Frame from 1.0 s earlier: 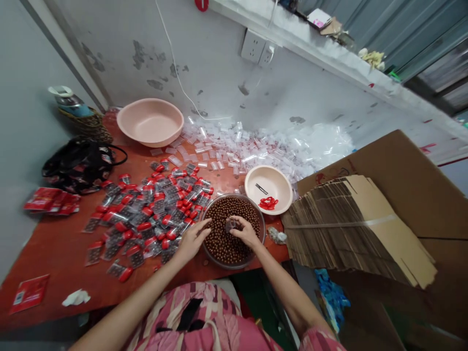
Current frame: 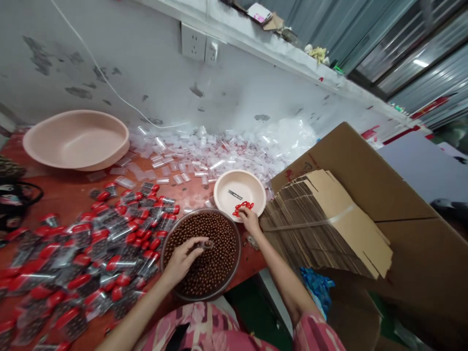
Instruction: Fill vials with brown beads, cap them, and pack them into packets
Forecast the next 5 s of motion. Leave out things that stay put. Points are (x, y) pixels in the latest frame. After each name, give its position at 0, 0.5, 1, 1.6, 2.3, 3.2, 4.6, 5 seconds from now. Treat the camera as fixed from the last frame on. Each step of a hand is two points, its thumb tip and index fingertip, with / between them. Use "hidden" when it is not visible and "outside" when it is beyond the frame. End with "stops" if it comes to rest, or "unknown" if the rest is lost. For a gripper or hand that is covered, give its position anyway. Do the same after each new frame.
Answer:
clear plastic vial: (206, 245) (196, 234) (201, 228) (191, 251) (181, 258) (186, 251) hidden hidden
red vial cap: hidden (239, 202) (215, 217) (199, 240) (189, 251) (186, 237) hidden hidden
left hand: (200, 249)/(206, 241) (193, 233)/(195, 227) (194, 228)/(200, 220) (191, 256)/(197, 242) (184, 264)/(193, 253) (180, 248)/(187, 238) (151, 234)/(153, 222) (179, 237)/(183, 226)
right hand: (238, 214)/(235, 211) (240, 201)/(241, 199) (218, 219)/(214, 215) (204, 249)/(198, 236) (193, 266)/(186, 247) (182, 259)/(185, 229) (195, 200)/(196, 197) (187, 227)/(189, 216)

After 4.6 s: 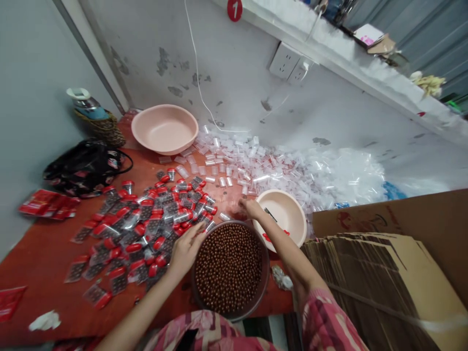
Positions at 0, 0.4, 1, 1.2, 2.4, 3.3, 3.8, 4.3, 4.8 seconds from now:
clear plastic vial: hidden (232, 238) (228, 254) (226, 259) (238, 268) (248, 253) (238, 269) (237, 279) (234, 276)
red vial cap: hidden hidden hidden hidden (284, 239) (262, 237) (246, 267) (245, 276) (242, 273)
left hand: (202, 235)/(204, 222) (225, 249)/(229, 238) (208, 268)/(212, 257) (203, 268)/(208, 257) (238, 273)/(239, 262) (246, 258)/(249, 249) (237, 272)/(242, 262) (235, 279)/(241, 270) (234, 276)/(240, 266)
right hand: (238, 210)/(238, 206) (235, 243)/(238, 230) (232, 256)/(228, 255) (226, 266)/(224, 253) (282, 235)/(282, 232) (265, 241)/(265, 233) (249, 278)/(247, 270) (252, 286)/(245, 275) (249, 286)/(244, 272)

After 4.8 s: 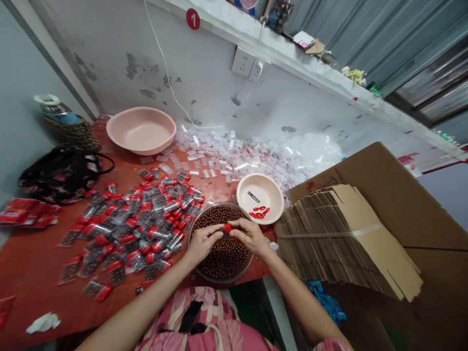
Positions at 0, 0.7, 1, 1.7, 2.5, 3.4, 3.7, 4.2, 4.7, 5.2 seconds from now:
red vial cap: (227, 228) (227, 233) (223, 218) (219, 230) hidden hidden hidden hidden hidden hidden
clear plastic vial: hidden hidden hidden hidden hidden (222, 218) (232, 227) (225, 234) (223, 236) (220, 239)
left hand: (221, 232)/(226, 226) (221, 233)/(227, 229) (217, 221)/(221, 214) (215, 233)/(222, 227) (161, 201)/(160, 193) (212, 220)/(210, 215) (210, 219)/(209, 212) (201, 231)/(202, 227) (193, 240)/(195, 236) (213, 242)/(215, 228)
right hand: (232, 233)/(228, 225) (230, 239)/(226, 232) (229, 223)/(230, 212) (221, 229)/(218, 231) (206, 198)/(207, 195) (228, 215)/(227, 210) (236, 225)/(234, 223) (231, 238)/(224, 232) (217, 240)/(213, 238) (219, 249)/(218, 234)

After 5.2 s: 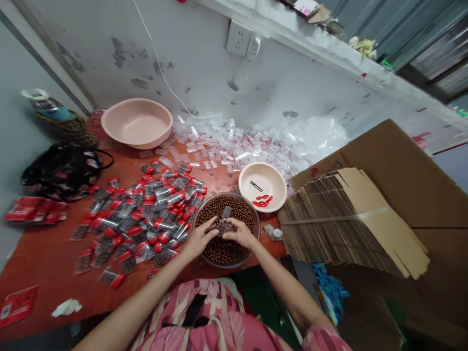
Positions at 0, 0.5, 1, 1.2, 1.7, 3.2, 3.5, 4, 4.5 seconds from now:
clear plastic vial: (223, 227) (229, 226) (223, 215) (224, 215) (226, 211) (225, 220) (227, 220) (225, 218) (226, 213)
red vial cap: hidden hidden hidden hidden (264, 187) (231, 218) (230, 214) stops
left hand: (216, 230)/(218, 217) (226, 226)/(229, 220) (223, 217)/(224, 211) (224, 213)/(225, 210) (226, 209)/(228, 207) (223, 220)/(230, 216) (226, 218)/(230, 214) (222, 213)/(225, 209) (224, 214)/(228, 210)
right hand: (222, 237)/(221, 223) (234, 231)/(230, 223) (241, 220)/(240, 212) (261, 193)/(260, 193) (264, 188)/(264, 188) (234, 223)/(229, 213) (233, 220)/(229, 207) (250, 212)/(244, 198) (241, 211)/(238, 212)

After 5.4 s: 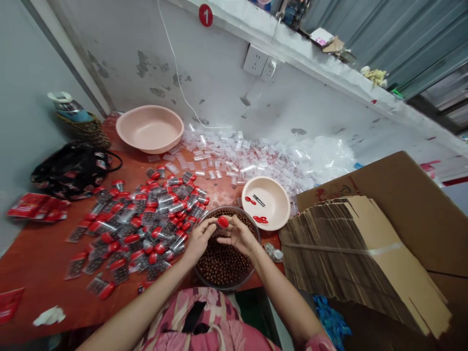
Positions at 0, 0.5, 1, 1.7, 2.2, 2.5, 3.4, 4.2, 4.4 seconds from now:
clear plastic vial: hidden (227, 228) (226, 232) (229, 228) (220, 236) (225, 238) (229, 235) (222, 225) (230, 220)
left hand: (214, 225)/(219, 220) (154, 205)/(153, 199) unknown
right hand: (233, 217)/(222, 219) (230, 232)/(228, 223) (225, 227)/(231, 223) (231, 231)/(226, 230) (222, 246)/(219, 234) (227, 247)/(226, 236) (237, 239)/(236, 237) (250, 197)/(250, 197) (250, 203)/(250, 196)

